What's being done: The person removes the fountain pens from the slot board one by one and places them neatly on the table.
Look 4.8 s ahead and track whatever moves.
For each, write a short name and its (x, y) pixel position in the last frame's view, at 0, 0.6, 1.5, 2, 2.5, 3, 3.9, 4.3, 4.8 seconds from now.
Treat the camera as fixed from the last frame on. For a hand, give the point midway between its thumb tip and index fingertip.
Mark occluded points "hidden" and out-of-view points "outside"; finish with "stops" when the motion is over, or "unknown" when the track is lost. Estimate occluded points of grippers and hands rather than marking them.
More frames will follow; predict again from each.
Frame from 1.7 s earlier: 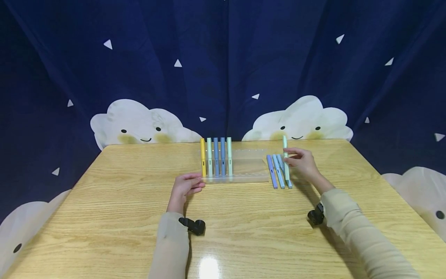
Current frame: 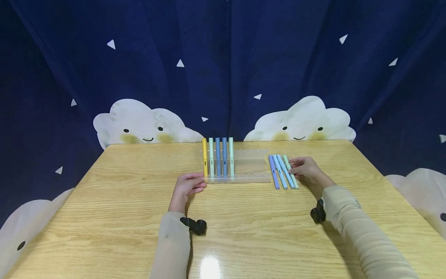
light green fountain pen: (231, 157) (231, 157) (231, 157) (231, 157) (231, 157) (231, 157) (233, 157) (234, 155) (240, 154)
right hand: (290, 167) (292, 159) (271, 156) (255, 157) (243, 158) (234, 157) (233, 157) (233, 154) (240, 151)

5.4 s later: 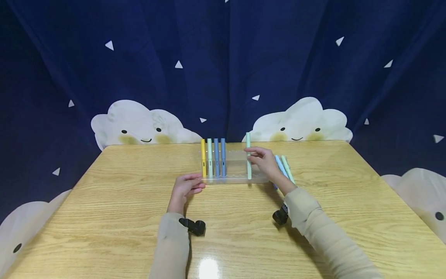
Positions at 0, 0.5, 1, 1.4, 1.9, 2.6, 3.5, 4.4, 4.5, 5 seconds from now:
light green fountain pen: (249, 156) (258, 157) (269, 160) (279, 162) (290, 162) (296, 168) (294, 171) stops
right hand: (248, 153) (257, 154) (269, 154) (278, 154) (290, 156) (295, 162) (293, 167) (292, 156) (291, 155) (279, 153)

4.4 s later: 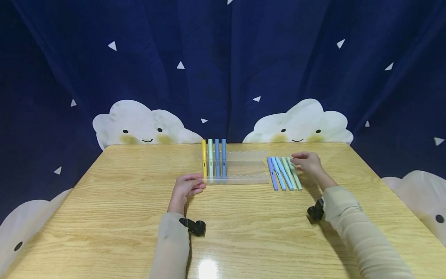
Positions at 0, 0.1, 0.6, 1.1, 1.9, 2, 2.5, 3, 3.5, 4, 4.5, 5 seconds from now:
dark blue fountain pen: (224, 159) (224, 159) (224, 159) (224, 159) (224, 159) (224, 159) (224, 159) (224, 159) (225, 157) (227, 155) (236, 155) (248, 156)
right hand: (293, 157) (291, 156) (280, 154) (266, 154) (240, 157) (237, 158) (227, 160) (224, 161) (224, 159) (227, 156) (236, 154) (248, 155)

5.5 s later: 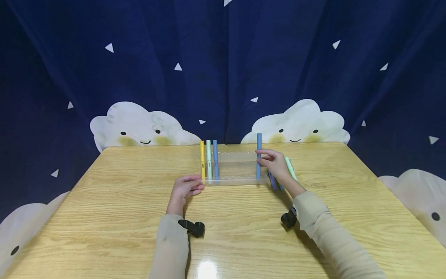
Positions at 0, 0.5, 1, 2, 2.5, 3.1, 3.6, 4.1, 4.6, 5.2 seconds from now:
dark blue fountain pen: (259, 157) (270, 158) (280, 164) (297, 165) (299, 173) stops
right hand: (258, 155) (269, 156) (279, 158) (299, 161) (300, 167) (298, 169) (299, 165) (292, 159) (278, 156) (260, 158)

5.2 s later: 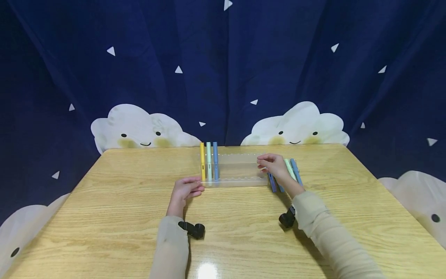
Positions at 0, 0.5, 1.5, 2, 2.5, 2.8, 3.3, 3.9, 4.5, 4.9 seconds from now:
blue fountain pen: (216, 161) (216, 161) (216, 161) (216, 161) (218, 159) (219, 157) (225, 155) (238, 161) (251, 162) (262, 163)
right hand: (260, 160) (241, 162) (218, 170) (217, 170) (218, 168) (219, 164) (226, 162) (237, 163) (250, 163) (262, 163)

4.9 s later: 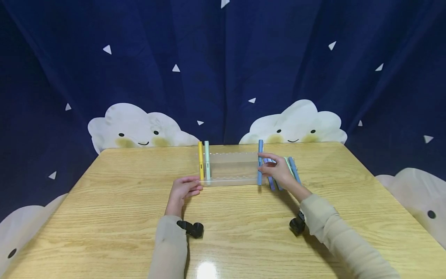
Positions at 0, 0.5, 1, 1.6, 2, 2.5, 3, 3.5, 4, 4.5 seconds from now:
blue fountain pen: (260, 162) (274, 163) (290, 161) (302, 164) (302, 170) (302, 172) (303, 173) (303, 176) stops
right hand: (261, 161) (277, 158) (291, 158) (302, 161) (303, 167) (303, 169) (303, 169) (303, 160) (293, 152) (278, 150)

